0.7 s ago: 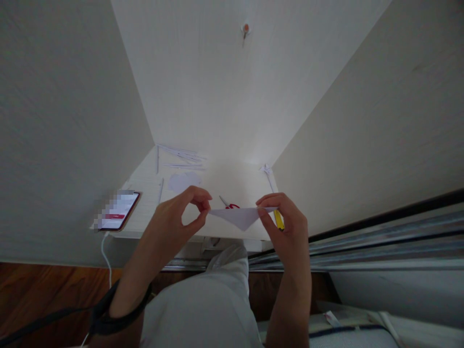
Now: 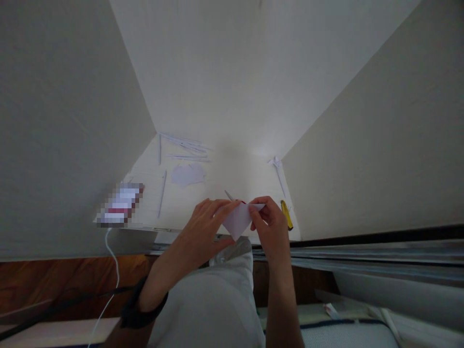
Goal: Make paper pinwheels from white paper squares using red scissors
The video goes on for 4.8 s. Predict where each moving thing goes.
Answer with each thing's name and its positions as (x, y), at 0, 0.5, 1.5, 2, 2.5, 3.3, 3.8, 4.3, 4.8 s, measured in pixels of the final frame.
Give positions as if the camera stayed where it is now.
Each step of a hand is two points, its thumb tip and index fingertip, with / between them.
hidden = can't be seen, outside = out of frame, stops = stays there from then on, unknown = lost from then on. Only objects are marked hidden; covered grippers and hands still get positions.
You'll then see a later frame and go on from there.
folded white paper square: (239, 218) (226, 202) (193, 205) (195, 189) (200, 182) (179, 188) (185, 201) (182, 242) (166, 295)
left hand: (233, 237)/(241, 204) (218, 215)/(225, 195) (195, 202)/(195, 199) (200, 186)/(199, 185) (192, 169)/(201, 178) (182, 188)/(180, 185) (184, 203)/(184, 203) (180, 250)/(180, 247) (163, 302)/(161, 307)
right hand: (251, 207)/(251, 208) (236, 187)/(239, 180) (205, 200)/(202, 196) (207, 190)/(193, 182) (213, 187)/(199, 177) (185, 189)/(185, 189) (192, 199)/(191, 198) (195, 254)/(192, 255) (186, 303)/(186, 305)

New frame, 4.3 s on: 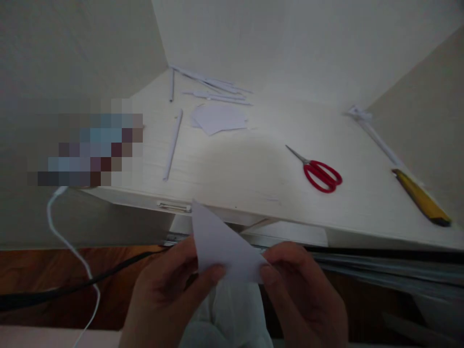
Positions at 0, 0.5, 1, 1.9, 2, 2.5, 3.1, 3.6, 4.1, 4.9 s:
folded white paper square: (221, 247) hidden hidden hidden hidden outside (333, 347) (281, 330) (245, 310) (240, 301)

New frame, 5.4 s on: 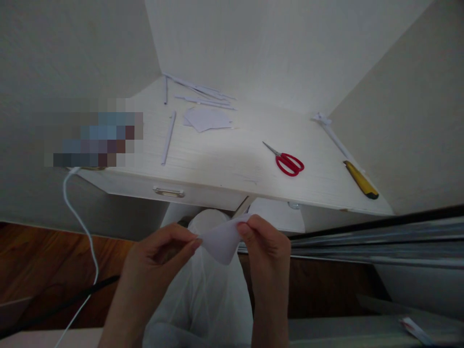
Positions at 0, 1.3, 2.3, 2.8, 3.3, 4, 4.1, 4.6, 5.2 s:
folded white paper square: (223, 239) (240, 242) (234, 242) (226, 243) (226, 246) (224, 248) (223, 248) (225, 249) (216, 239)
left hand: (200, 242)/(198, 249) (206, 242)/(212, 249) (209, 237)/(211, 242) (206, 233)/(207, 240) (203, 238)/(201, 244) (205, 237)/(201, 242) (205, 237)/(201, 242) (205, 239)/(205, 242) (188, 233)/(184, 235)
right hand: (237, 221)/(232, 229) (249, 239)/(250, 239) (239, 231)/(245, 239) (249, 224)/(250, 232) (253, 221)/(255, 224) (235, 234)/(242, 250) (235, 233)/(240, 248) (225, 239)/(227, 236) (239, 237)/(243, 238)

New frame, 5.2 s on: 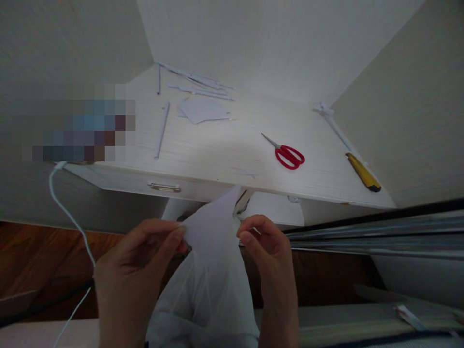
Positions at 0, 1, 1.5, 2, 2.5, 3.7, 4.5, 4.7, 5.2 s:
folded white paper square: (212, 235) (201, 237) (207, 244) (153, 243) (199, 241) (151, 250) (201, 242) (202, 245) (211, 238)
left hand: (181, 230)/(178, 231) (213, 241)/(214, 245) (215, 242)/(218, 248) (171, 231)/(173, 237) (208, 240)/(208, 246) (173, 233)/(165, 245) (212, 240)/(201, 233) (205, 238)/(195, 232) (185, 232)/(168, 219)
right hand: (236, 233)/(240, 234) (222, 241)/(221, 249) (224, 245)/(222, 248) (245, 223)/(245, 225) (221, 245)/(230, 238) (235, 229)/(244, 233) (220, 244)/(222, 252) (220, 242)/(222, 249) (230, 236)/(231, 241)

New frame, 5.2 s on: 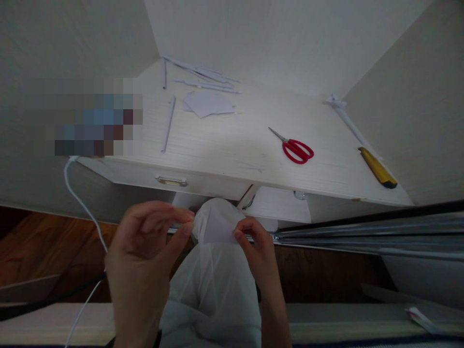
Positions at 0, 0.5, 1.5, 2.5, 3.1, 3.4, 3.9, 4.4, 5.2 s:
folded white paper square: (216, 231) (227, 236) (230, 241) (234, 239) (239, 237) (233, 238) (233, 237) (241, 235) (239, 222)
left hand: (190, 223)/(174, 210) (213, 232)/(218, 223) (208, 229)/(213, 232) (227, 235)/(231, 239) (217, 235)/(220, 238) (215, 234)/(218, 238) (211, 230)/(219, 223) (214, 232)/(230, 223) (211, 232)/(218, 215)
right hand: (235, 229)/(235, 234) (244, 233)/(242, 239) (250, 242)/(249, 250) (240, 237)/(235, 240) (269, 232)/(266, 233) (245, 235)/(244, 239) (261, 231)/(261, 236) (266, 224)/(267, 228) (246, 245)/(248, 216)

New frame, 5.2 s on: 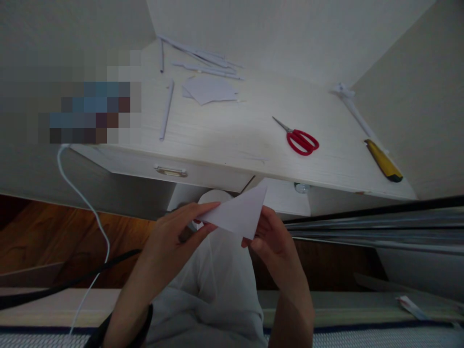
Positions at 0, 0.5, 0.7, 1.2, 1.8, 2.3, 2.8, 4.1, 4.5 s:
folded white paper square: (241, 213) (244, 216) (246, 213) (227, 211) (232, 222) (231, 231) (227, 231) (234, 217) (223, 214)
left hand: (213, 223)/(220, 206) (215, 226)/(223, 211) (217, 225)/(227, 214) (218, 214)/(221, 208) (228, 224)/(228, 222) (228, 228)/(230, 231) (213, 211)/(223, 207) (231, 227)/(231, 223) (226, 226)/(225, 220)
right hand: (249, 236)/(251, 207) (235, 237)/(240, 213) (239, 232)/(241, 215) (234, 233)/(236, 211) (235, 226)/(240, 216) (237, 233)/(231, 223) (248, 236)/(227, 219) (247, 217)/(247, 221) (245, 223)/(246, 226)

